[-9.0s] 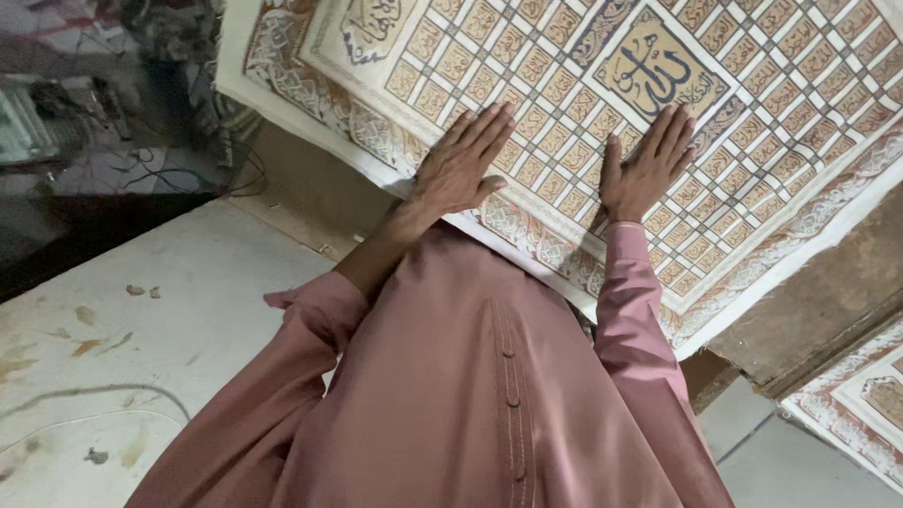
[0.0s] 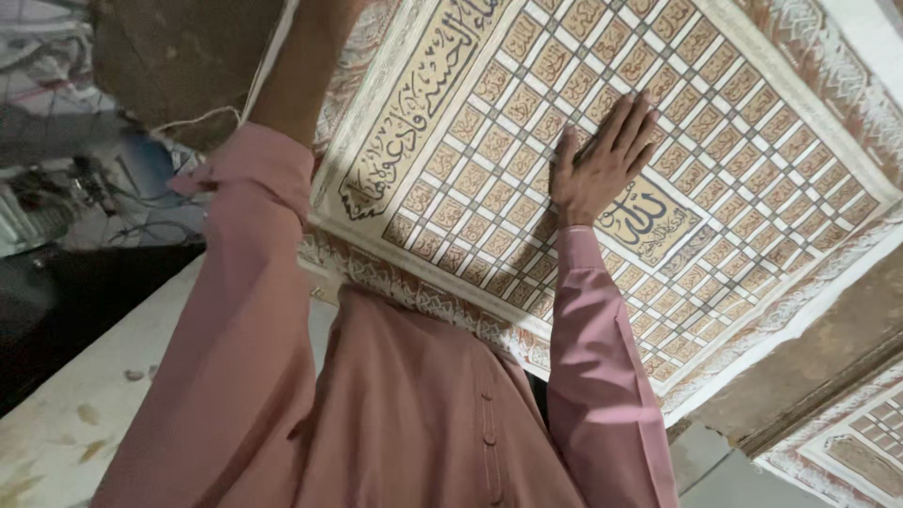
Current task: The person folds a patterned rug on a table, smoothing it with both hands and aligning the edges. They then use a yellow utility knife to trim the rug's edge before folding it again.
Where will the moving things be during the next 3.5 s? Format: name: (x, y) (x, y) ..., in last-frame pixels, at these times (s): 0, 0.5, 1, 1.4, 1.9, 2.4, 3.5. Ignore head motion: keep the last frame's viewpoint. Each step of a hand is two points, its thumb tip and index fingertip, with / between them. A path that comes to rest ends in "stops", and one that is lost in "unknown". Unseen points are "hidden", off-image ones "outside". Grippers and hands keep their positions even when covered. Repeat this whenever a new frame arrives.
patterned rug with calligraphy grid: (621, 205) (625, 201) (618, 205) (626, 196) (521, 271) (541, 257) (548, 240)
right hand: (568, 127)/(630, 97) (575, 121)/(636, 90) (583, 107)/(642, 74) (563, 185)/(603, 146) (530, 293)/(581, 274) (589, 317)/(636, 312) (580, 316)/(625, 300)

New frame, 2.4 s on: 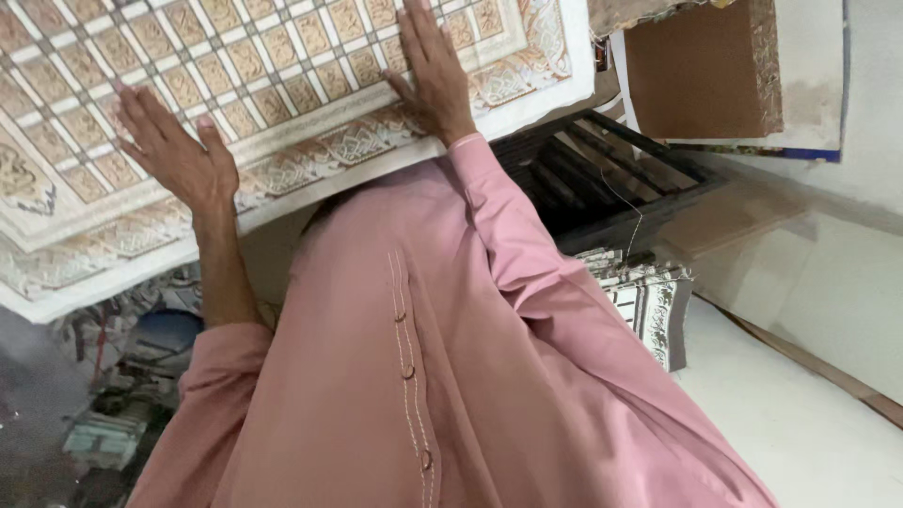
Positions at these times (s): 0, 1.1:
patterned rug with calligraphy grid: (247, 63) (245, 43)
left hand: (201, 112)/(138, 82) (190, 85)/(121, 65)

